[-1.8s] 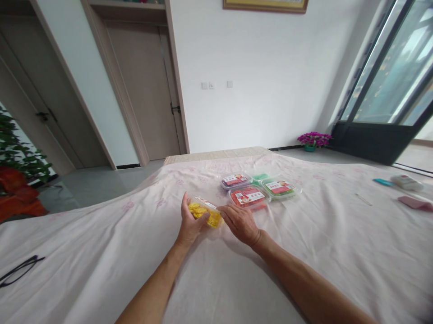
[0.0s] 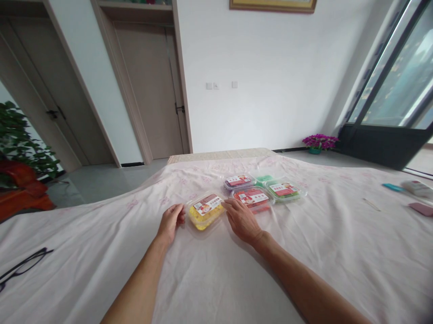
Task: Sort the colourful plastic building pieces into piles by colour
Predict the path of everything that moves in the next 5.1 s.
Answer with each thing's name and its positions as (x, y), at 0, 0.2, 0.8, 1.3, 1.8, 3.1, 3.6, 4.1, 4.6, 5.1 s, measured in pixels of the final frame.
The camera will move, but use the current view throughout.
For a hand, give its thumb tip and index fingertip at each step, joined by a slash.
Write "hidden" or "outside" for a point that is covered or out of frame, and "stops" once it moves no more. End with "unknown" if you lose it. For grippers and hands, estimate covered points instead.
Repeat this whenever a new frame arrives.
clear plastic box for yellow pieces: (206, 215) (206, 216) (216, 211) (218, 212) (218, 211) (219, 209) (219, 208) (218, 210) (217, 209) (217, 215)
labelled clear lid of yellow box: (207, 205) (208, 208) (220, 201) (220, 201) (221, 203) (221, 202) (221, 201) (220, 199) (220, 199) (221, 190)
yellow flower-shaped pieces: (204, 217) (204, 218) (212, 215) (214, 218) (214, 213) (214, 211) (214, 209) (215, 216) stops
left hand: (185, 205)/(185, 209) (188, 206)/(187, 213) (205, 211)/(206, 213) (219, 228)/(209, 205) (222, 229)/(207, 203) (221, 226)/(210, 203) (219, 223)/(210, 204) (212, 212)/(211, 200) (218, 211)/(215, 203) (210, 213)/(206, 202)
right hand: (229, 213)/(219, 205) (225, 215)/(215, 206) (209, 226)/(208, 209) (217, 220)/(213, 213) (213, 226)/(212, 218) (227, 228)/(213, 222) (223, 226)/(211, 217) (220, 219)/(213, 215) (218, 221)/(211, 213) (229, 210)/(221, 199)

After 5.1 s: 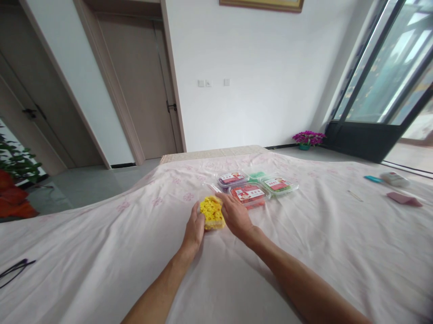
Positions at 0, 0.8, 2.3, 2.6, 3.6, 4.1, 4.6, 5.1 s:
clear plastic box for yellow pieces: (212, 213) hidden (181, 204) (185, 204) (138, 219) (141, 217) stops
labelled clear lid of yellow box: (215, 188) (223, 194) (213, 202) (200, 203) (146, 210) stops
yellow flower-shaped pieces: (212, 212) hidden (218, 239) stops
clear plastic box for orange pieces: (248, 198) (248, 198) (248, 198) (248, 198) (248, 198) (249, 198) (234, 202) (220, 207)
labelled clear lid of orange box: (248, 193) (248, 193) (248, 193) (248, 193) (248, 193) (252, 192) (235, 196) (221, 201)
orange square building pieces: (251, 202) (251, 202) (251, 202) (251, 202) (251, 202) (264, 202) (229, 206) (212, 211)
right hand: (223, 208)/(215, 197) (230, 202)/(228, 195) (231, 201)/(234, 187) (224, 201)/(221, 191) (243, 193)/(238, 188) (236, 203)/(230, 194) (224, 207)/(218, 198) (213, 222)/(204, 210)

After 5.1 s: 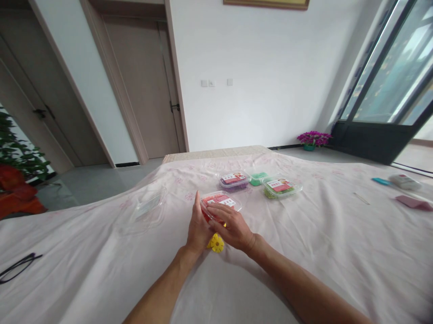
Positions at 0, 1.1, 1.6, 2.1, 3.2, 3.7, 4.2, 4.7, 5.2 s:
clear plastic box for orange pieces: (220, 207) (214, 206) (218, 208) (218, 207) (214, 205) (213, 209) (214, 209) (211, 203) (215, 200)
labelled clear lid of orange box: (221, 201) (216, 200) (218, 196) (220, 196) (215, 197) (214, 199) (232, 186) (233, 191) (235, 192)
orange square building pieces: (210, 211) (208, 214) (218, 214) (216, 212) (213, 212) (215, 214) (214, 207) (213, 205) (223, 225)
left hand: (220, 220)/(197, 193) (218, 218)/(196, 193) (217, 219)/(211, 200) (219, 219)/(215, 200) unknown
right hand: (213, 222)/(204, 209) (226, 204)/(226, 198) (221, 204)/(218, 209) (223, 215)/(219, 211) (218, 214)/(219, 219) (219, 211)/(220, 216) (244, 189)/(242, 187) (242, 193)/(238, 193) (243, 193)/(239, 193)

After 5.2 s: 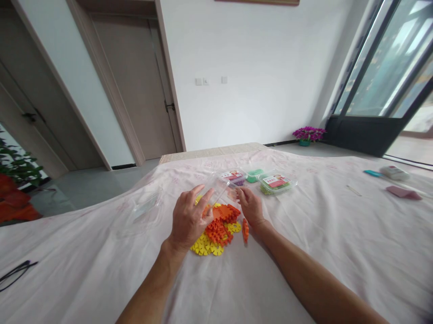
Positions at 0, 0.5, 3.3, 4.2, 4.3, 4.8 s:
clear plastic box for orange pieces: (211, 198) (156, 176) (145, 198) stops
orange square building pieces: (221, 223) (221, 223) (221, 223) (211, 214) stops
left hand: (204, 206)/(213, 190) (140, 183)/(136, 176) unknown
right hand: (239, 191)/(235, 190) (250, 185)/(245, 186) (231, 186)/(226, 179) (221, 217)/(219, 202) (222, 212)/(221, 201) (232, 200)/(229, 193)

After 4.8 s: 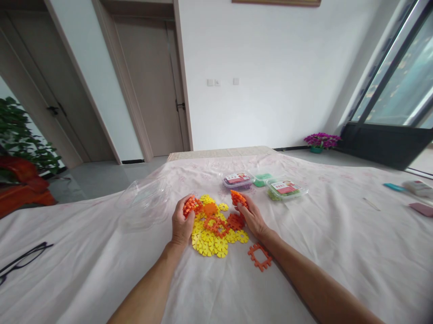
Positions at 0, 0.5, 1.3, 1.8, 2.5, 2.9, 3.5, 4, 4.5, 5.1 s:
yellow flower-shaped pieces: (210, 238) (210, 238) (218, 244) (217, 246) (217, 262) (213, 272) stops
orange square building pieces: (216, 216) (217, 218) (219, 217) (211, 219) (211, 223) (215, 224) stops
clear plastic box for green pieces: (284, 191) (284, 191) (284, 191) (284, 191) (284, 191) (288, 192) (267, 197) (209, 210) (198, 209) (203, 211)
labelled clear lid of green box: (284, 187) (284, 187) (284, 187) (284, 187) (284, 187) (290, 188) (269, 190) (211, 202) (201, 203) (207, 199)
lime green building pieces: (283, 195) (283, 195) (283, 195) (283, 195) (283, 195) (294, 195) (259, 199) (203, 217) (195, 214) (200, 217)
left hand: (191, 211)/(191, 197) (191, 216)/(193, 196) (217, 232)/(208, 201) (208, 243)/(198, 214) (188, 217)/(191, 209) (200, 226)/(201, 209) (216, 241)/(212, 216) (213, 233)/(193, 206) unknown
right hand: (239, 203)/(235, 195) (238, 205)/(234, 195) (230, 210)/(229, 197) (222, 228)/(220, 205) (218, 209)/(216, 201) (267, 195)/(268, 186) (265, 197)/(263, 195) (206, 225)/(203, 221) (195, 227)/(202, 206) (201, 215)/(195, 202)

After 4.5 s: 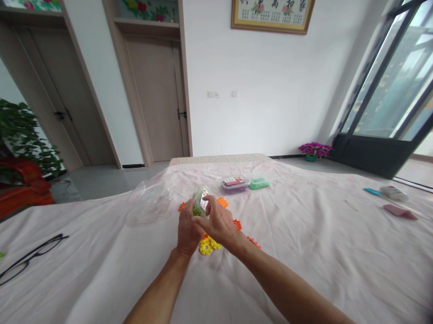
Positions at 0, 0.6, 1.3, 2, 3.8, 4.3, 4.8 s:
clear plastic box for green pieces: (201, 204) (205, 206) (203, 207) (214, 204) (137, 190) (146, 189) (147, 191)
labelled clear lid of green box: (204, 199) (208, 196) (227, 188) (232, 189) (183, 175) (158, 179) (158, 179)
lime green building pieces: (198, 208) (203, 210) (203, 206) (216, 210) (223, 213) stops
right hand: (198, 218)/(204, 201) (203, 208)/(198, 198) (228, 197)/(225, 189) (239, 197)/(241, 186) (193, 165)/(192, 167) (172, 165)/(172, 169) (175, 187)/(173, 192)

